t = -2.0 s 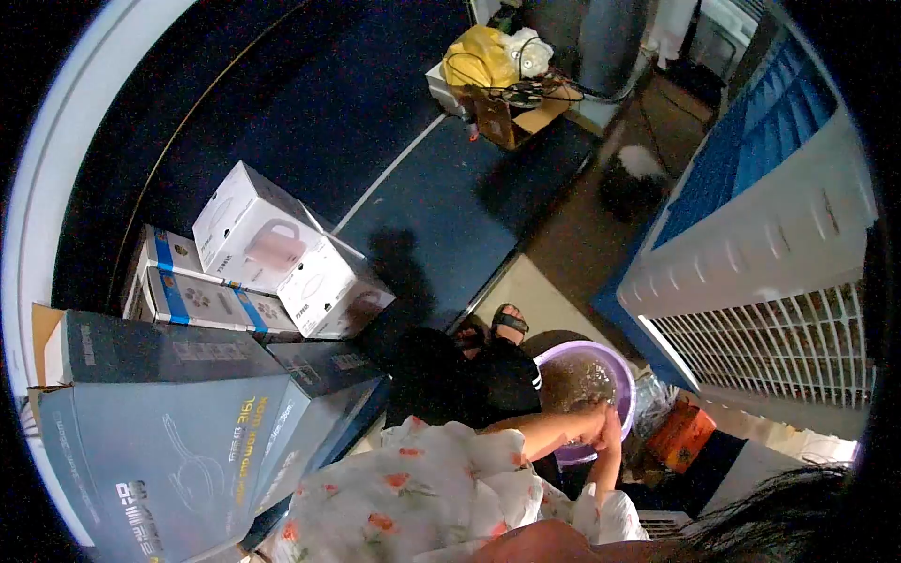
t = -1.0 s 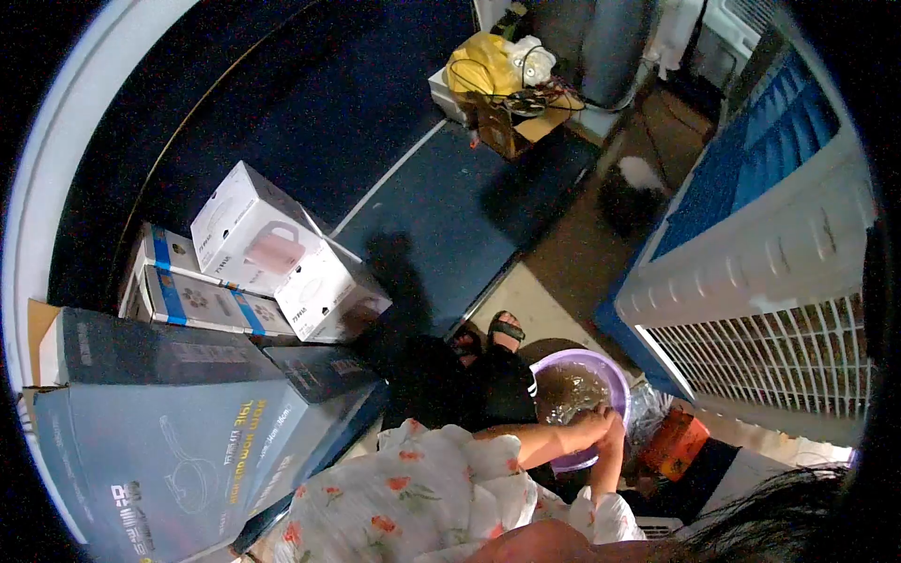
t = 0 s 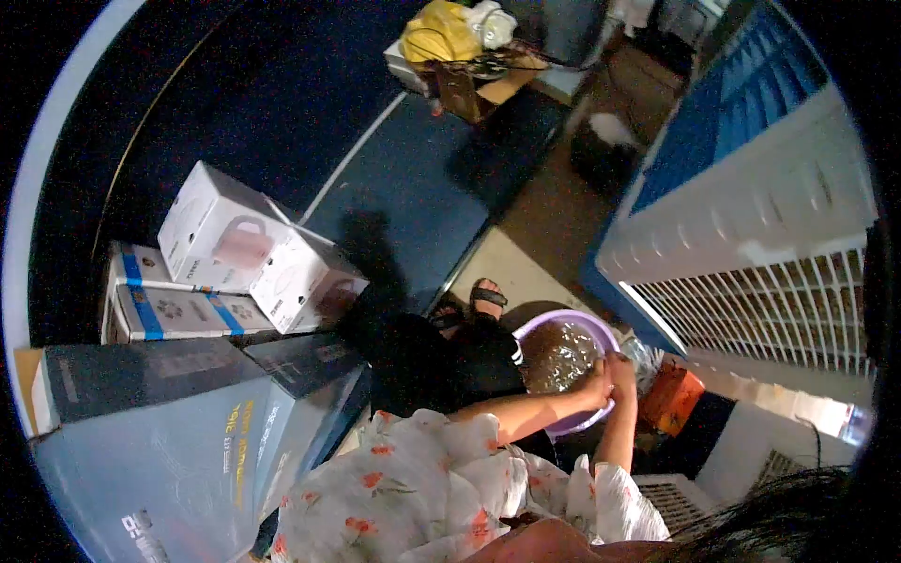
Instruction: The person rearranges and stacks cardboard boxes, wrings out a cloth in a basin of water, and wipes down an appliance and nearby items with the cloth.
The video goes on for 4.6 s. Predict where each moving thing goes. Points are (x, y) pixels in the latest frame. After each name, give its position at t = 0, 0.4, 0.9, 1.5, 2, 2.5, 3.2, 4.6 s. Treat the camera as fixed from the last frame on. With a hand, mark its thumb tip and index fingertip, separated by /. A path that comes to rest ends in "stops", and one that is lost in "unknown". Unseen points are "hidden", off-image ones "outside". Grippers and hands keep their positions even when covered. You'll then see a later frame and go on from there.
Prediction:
pink cloth: (605, 377) (604, 374) (618, 391) (598, 371) (618, 389) (599, 382) (579, 376) (601, 389)
left hand: (610, 387)/(605, 366) (600, 387)/(608, 366) (623, 377)/(630, 380) (598, 365)/(589, 368) (625, 374)/(631, 385) (609, 396)/(606, 392) (582, 386)/(580, 379) (599, 374)/(601, 364)
right hand: (610, 352)/(606, 358) (615, 354)/(600, 355) (637, 361)/(625, 359) (609, 343)/(602, 354) (651, 366)/(640, 360) (606, 350)/(602, 359) (584, 351)/(585, 355) (633, 383)/(622, 375)

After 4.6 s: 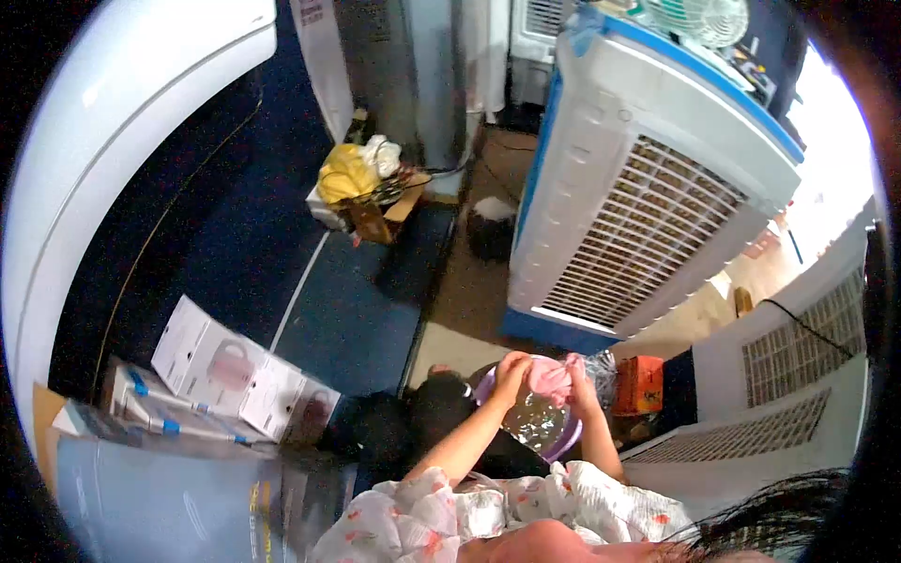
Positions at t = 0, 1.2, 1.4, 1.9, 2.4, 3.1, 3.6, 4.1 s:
pink cloth: (549, 379) (447, 325) (442, 314) (396, 272) (415, 134) (516, 1) outside (541, 1)
blue and white air cooler: (641, 190) (641, 190) (641, 190) (641, 190) (641, 190) (604, 177) (622, 159) (625, 163)
left hand: (536, 363)/(536, 357) (472, 321)/(452, 304) (474, 312)/(456, 302) (414, 268)/(410, 281) (430, 121)/(420, 140) outside/(540, 4) outside/(562, 15) (542, 8)/(540, 12)
right hand: (572, 364)/(563, 366) (443, 288)/(446, 284) (435, 285)/(439, 282) (518, 318)/(520, 323) (709, 197)/(703, 223) (785, 168)/(782, 202) (784, 145)/(792, 202) (779, 129)/(796, 192)

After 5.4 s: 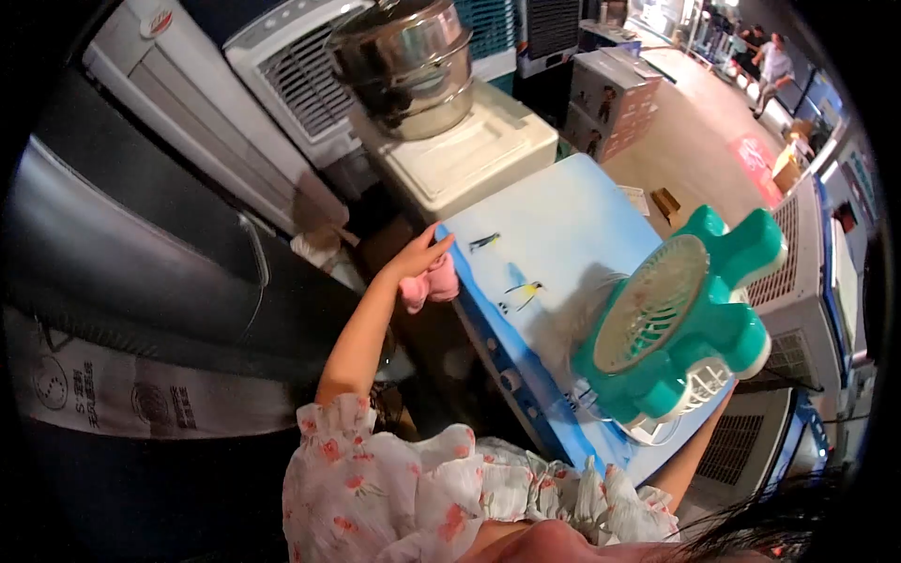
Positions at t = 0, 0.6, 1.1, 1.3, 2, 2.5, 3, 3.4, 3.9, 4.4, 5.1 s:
pink cloth: (429, 283) (445, 278) (462, 267) (454, 272) (431, 316) (379, 436) (396, 457) (371, 457) (400, 482) (433, 444) (406, 429)
blue and white air cooler: (570, 310) (587, 321) (600, 323) (600, 314) (598, 317) (379, 385) stops
left hand: (452, 238)/(449, 223) (466, 233)/(460, 216) (480, 231)/(477, 210) (472, 234)/(468, 215) (418, 278)/(423, 269) (366, 441)/(375, 433) (376, 448)/(386, 440) (365, 476)/(371, 472) (388, 497)/(387, 493) (439, 456)/(438, 454) (361, 460)/(358, 465)
right hand: (729, 375)/(720, 362) (676, 402)/(674, 397) (646, 449)/(646, 447) (641, 451)/(642, 448) (648, 434)/(651, 429) (455, 423)/(457, 407) (389, 432)/(395, 424) (377, 446)/(378, 439) (416, 464)/(411, 452) (431, 435)/(432, 438) (397, 431)/(398, 428)

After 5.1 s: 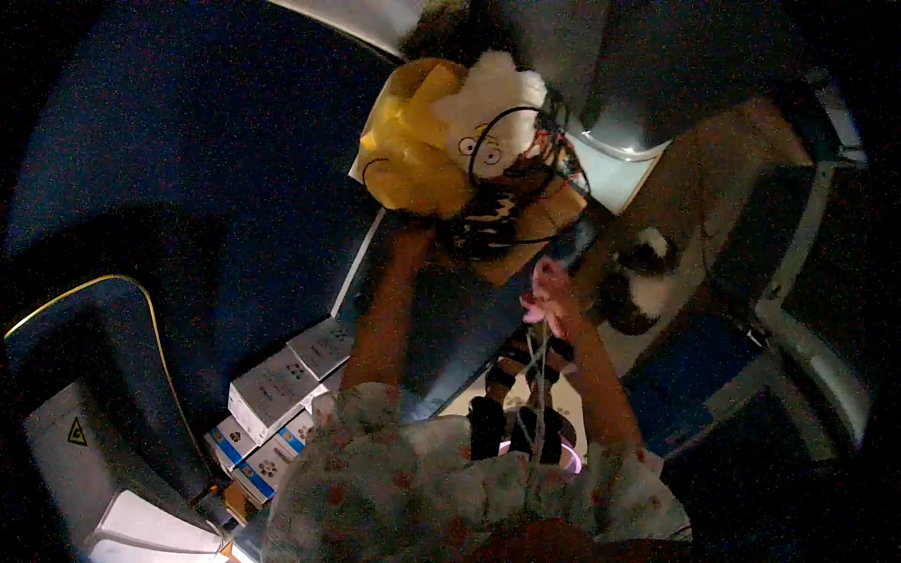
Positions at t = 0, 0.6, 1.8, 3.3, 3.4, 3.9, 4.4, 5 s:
pink cloth: (545, 297) (570, 250) (542, 292) (560, 280) (561, 284) (570, 238) (583, 239) (543, 134)
yellow plastic bag: (414, 138) (414, 138) (447, 141) (499, 173) (493, 171) (500, 188) (523, 182) (512, 188)
open cardboard box of cables: (518, 225) (541, 209) (535, 232) (557, 234) (551, 238) (535, 233) (538, 239) (542, 247)
left hand: (431, 228)/(418, 220) (488, 222)/(468, 212) (449, 148)/(417, 100) (539, 217)/(528, 189) (533, 218)/(521, 191) (538, 243)/(546, 220) (576, 214)/(575, 189) (575, 154)/(554, 129)
right hand: (534, 284)/(538, 273) (562, 220)/(560, 225) (544, 267)/(547, 283) (558, 249)/(558, 264) (555, 255)/(561, 263) (559, 195)/(582, 168) (595, 186)/(601, 165) (591, 131)/(565, 138)

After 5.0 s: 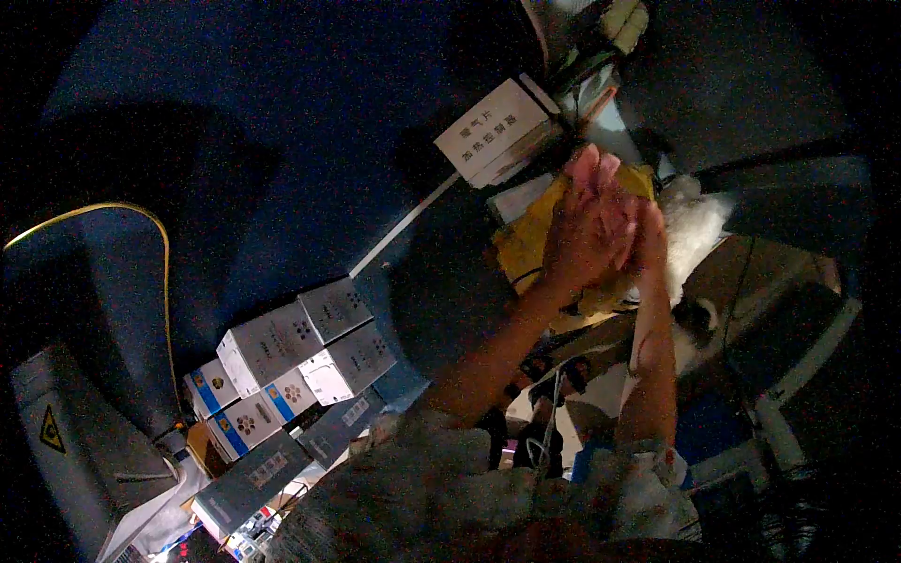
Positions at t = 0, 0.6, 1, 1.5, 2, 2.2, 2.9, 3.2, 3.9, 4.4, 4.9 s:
pink cloth: (602, 194) (471, 100) (414, 158) (455, 121) (436, 245) (457, 233) (474, 212) (444, 227) (506, 289) (514, 301) (506, 286)
yellow plastic bag: (552, 232) (568, 244) (554, 238) (558, 238) (550, 230) (557, 227) (566, 229) (558, 229) (564, 243) (583, 259) (563, 250)
white plush toy: (693, 229) (693, 229) (693, 229) (693, 229) (693, 229) (693, 229) (693, 229) (693, 229) (693, 229) (672, 309) (641, 272)
left hand: (629, 235)/(617, 197) (499, 111)/(484, 88) (438, 148)/(435, 126) (477, 139)/(473, 120) (444, 236)/(446, 220) (472, 225)/(462, 206) (497, 237)/(508, 201) (467, 238)/(454, 203) (577, 286)/(585, 233) (588, 308)/(587, 256) (581, 295)/(577, 243)
right hand: (655, 205)/(625, 201) (614, 239)/(619, 215) (586, 251)/(597, 218) (598, 252)/(607, 218) (585, 254)/(597, 222) (586, 270)/(599, 240) (588, 253)/(595, 211) (583, 264)/(586, 227) (591, 332)/(590, 303) (711, 331)/(709, 306) (671, 277)/(675, 257)

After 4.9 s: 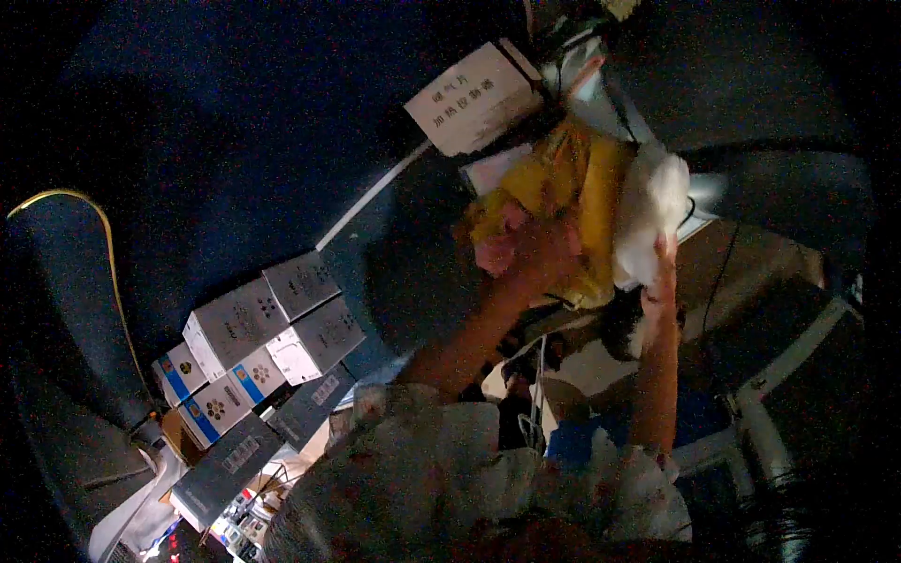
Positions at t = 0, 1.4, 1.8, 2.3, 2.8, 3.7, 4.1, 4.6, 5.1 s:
pink cloth: (500, 242) (528, 206) (546, 133) (595, 227) (617, 276) (462, 160) (449, 178) (427, 210) (354, 269)
yellow plastic bag: (556, 208) (563, 207) (568, 204) (568, 238) (579, 259) (569, 269) (573, 264) (566, 263) (563, 261)
white plush toy: (652, 211) (635, 160) (632, 164) (662, 223) (668, 258) (669, 260) (674, 254) (672, 260) (673, 269)
orange tool in plastic sleeve: (581, 82) (581, 82) (581, 82) (581, 82) (581, 82) (551, 107) (543, 121) (492, 122) (468, 181)
left hand: (574, 252)/(570, 202) (569, 181)/(573, 170) (556, 141)/(559, 135) (614, 219)/(620, 207) (630, 271)/(628, 228) (522, 136)/(517, 128) (508, 164)/(500, 158) (436, 199)/(418, 191) (375, 259)/(355, 256)
right hand: (660, 233)/(660, 220) (607, 173)/(643, 146) (613, 181)/(647, 154) (656, 246)/(684, 218) (667, 242)/(693, 212) (632, 241)/(644, 219) (635, 238)/(646, 216) (633, 229)/(644, 210) (627, 224)/(649, 195)

